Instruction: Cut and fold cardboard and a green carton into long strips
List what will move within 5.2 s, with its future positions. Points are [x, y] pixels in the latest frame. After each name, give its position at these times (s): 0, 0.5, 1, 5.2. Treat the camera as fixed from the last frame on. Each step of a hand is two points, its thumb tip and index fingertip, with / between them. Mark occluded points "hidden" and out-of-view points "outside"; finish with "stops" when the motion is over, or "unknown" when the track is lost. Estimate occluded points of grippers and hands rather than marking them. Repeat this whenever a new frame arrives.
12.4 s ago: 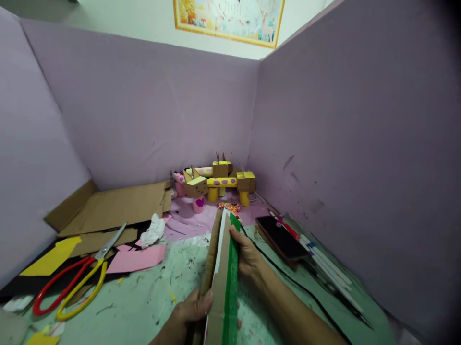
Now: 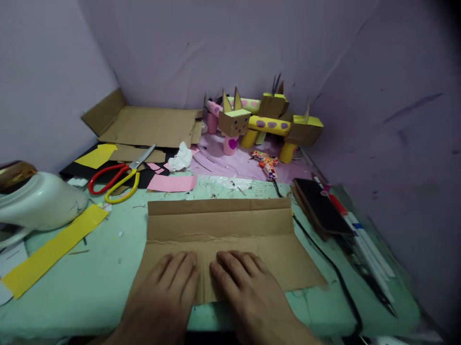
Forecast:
left hand: [179, 299]/[200, 268] [202, 287]/[218, 266] [204, 270]/[215, 269] unknown
right hand: [224, 296]/[212, 264] [224, 274]/[213, 259] [230, 271]/[216, 264] [299, 249]/[294, 246]

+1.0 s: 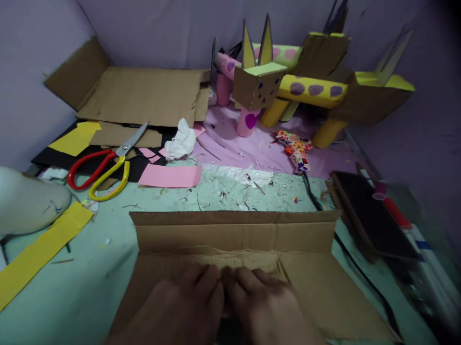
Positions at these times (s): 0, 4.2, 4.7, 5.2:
green printed cardboard sheet with brown back: [236, 261] [246, 264] [241, 259] [243, 253]
right hand: [241, 303]/[223, 288] [349, 296]/[336, 283] [320, 245]/[335, 233] [316, 243]/[330, 224]

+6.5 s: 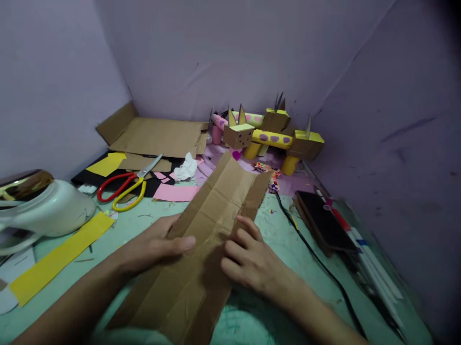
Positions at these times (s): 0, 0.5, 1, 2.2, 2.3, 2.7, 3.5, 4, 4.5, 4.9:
green printed cardboard sheet with brown back: [205, 240] [203, 212] [237, 211] [219, 208] [219, 207] [219, 209] [220, 210] [219, 217] [224, 209] [223, 209]
left hand: [190, 239]/[203, 223] [229, 195]/[234, 209] [212, 176]/[232, 200] [210, 202]/[206, 187] [208, 201]/[205, 188] [210, 200]/[209, 183] [212, 203]/[210, 185] [213, 207]/[210, 187] [210, 215]/[214, 198] [210, 215]/[212, 195]
right hand: [225, 257]/[227, 269] [251, 210]/[228, 201] [255, 207]/[239, 195] [245, 201]/[245, 192] [244, 200]/[246, 192] [245, 202]/[244, 193] [251, 204]/[245, 191] [251, 206]/[245, 196] [258, 201]/[255, 186] [256, 201]/[256, 186]

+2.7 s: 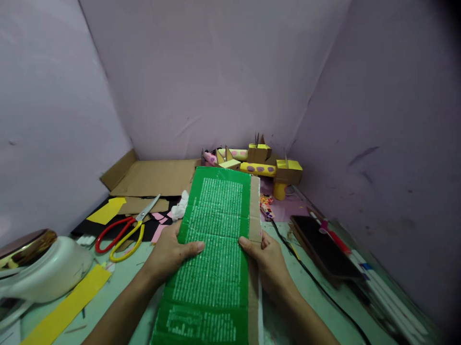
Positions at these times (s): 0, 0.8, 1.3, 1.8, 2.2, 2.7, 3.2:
green printed cardboard sheet with brown back: [216, 249] [216, 252] [216, 259] [220, 250] stops
left hand: [207, 242]/[205, 223] [208, 247]/[206, 226] [209, 251]/[205, 229] [206, 260]/[210, 239] stops
right hand: [240, 239]/[239, 228] [244, 242]/[239, 228] [245, 244]/[239, 233] [250, 238]/[247, 222] [248, 239]/[248, 222] [252, 244]/[246, 224] [251, 243]/[247, 224]

